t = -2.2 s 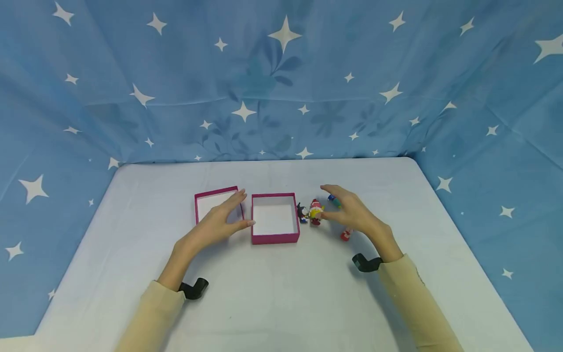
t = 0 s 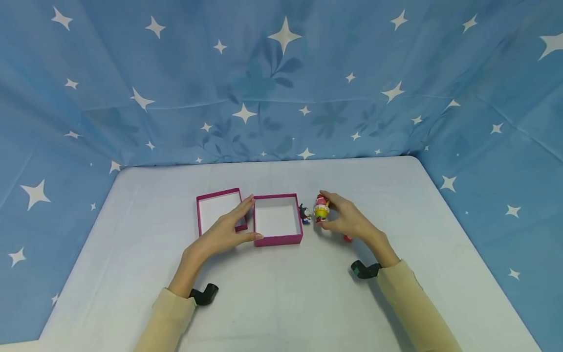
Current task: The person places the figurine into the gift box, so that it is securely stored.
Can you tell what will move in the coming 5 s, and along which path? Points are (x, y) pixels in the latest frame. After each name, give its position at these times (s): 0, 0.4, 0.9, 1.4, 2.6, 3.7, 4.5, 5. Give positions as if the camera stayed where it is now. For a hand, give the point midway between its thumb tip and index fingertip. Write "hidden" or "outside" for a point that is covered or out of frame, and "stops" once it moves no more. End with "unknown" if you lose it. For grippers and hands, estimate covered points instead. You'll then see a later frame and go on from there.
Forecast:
yellow and pink figurine: (321, 208) (318, 204) (308, 201) (301, 198) (276, 209) (262, 221) stops
right hand: (324, 209) (319, 205) (309, 203) (301, 200) (276, 210) (261, 221) stops

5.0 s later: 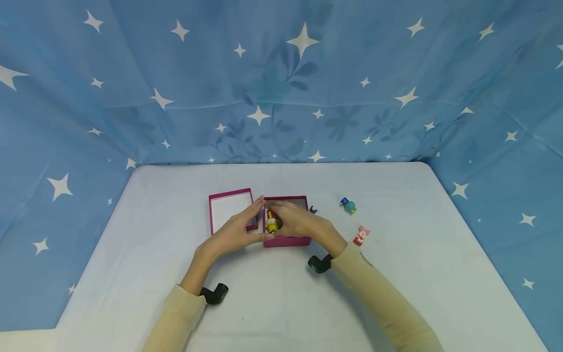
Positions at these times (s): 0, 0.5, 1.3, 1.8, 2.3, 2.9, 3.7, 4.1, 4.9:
right hand: (270, 222) (274, 224) (278, 223) (293, 220) (312, 221) (339, 217) (352, 207) (350, 206) (344, 205)

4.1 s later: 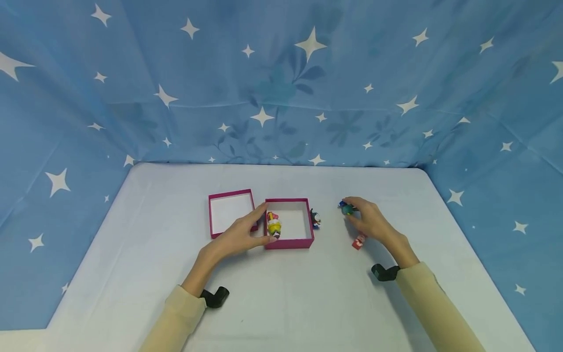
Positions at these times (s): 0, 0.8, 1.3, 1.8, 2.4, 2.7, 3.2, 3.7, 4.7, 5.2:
teal figurine with blue hat: (347, 208) (341, 207) (340, 208) (341, 205) (332, 201) (328, 198) (315, 200) (298, 208) (286, 225) (285, 225)
right hand: (350, 209) (344, 208) (345, 209) (344, 205) (335, 202) (330, 199) (316, 200) (300, 210) (287, 228) (284, 230)

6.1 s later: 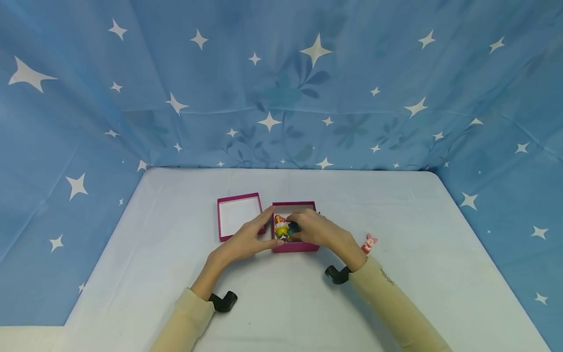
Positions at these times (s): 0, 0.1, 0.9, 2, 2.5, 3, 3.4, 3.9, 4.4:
right hand: (291, 233) (292, 232) (319, 216) (330, 216) (326, 219) (325, 223) stops

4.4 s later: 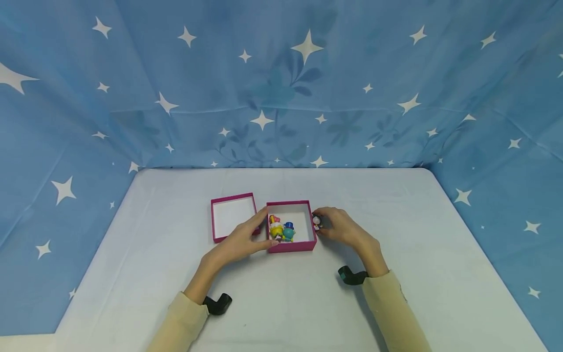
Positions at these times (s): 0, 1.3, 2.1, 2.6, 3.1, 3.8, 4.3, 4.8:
black and white figurine: (317, 222) (319, 224) (318, 224) (319, 220) (320, 216) (324, 210) (323, 207) (317, 208)
right hand: (320, 223) (321, 227) (318, 226) (319, 223) (320, 218) (324, 212) (324, 208) (316, 210)

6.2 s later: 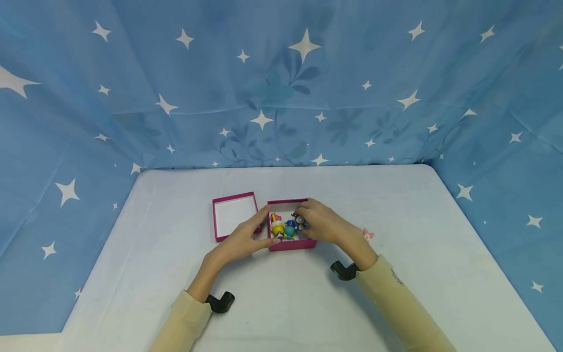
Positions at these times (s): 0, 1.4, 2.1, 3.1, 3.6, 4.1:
right hand: (302, 224) (300, 226) (312, 227) (352, 232) (364, 236) (370, 240)

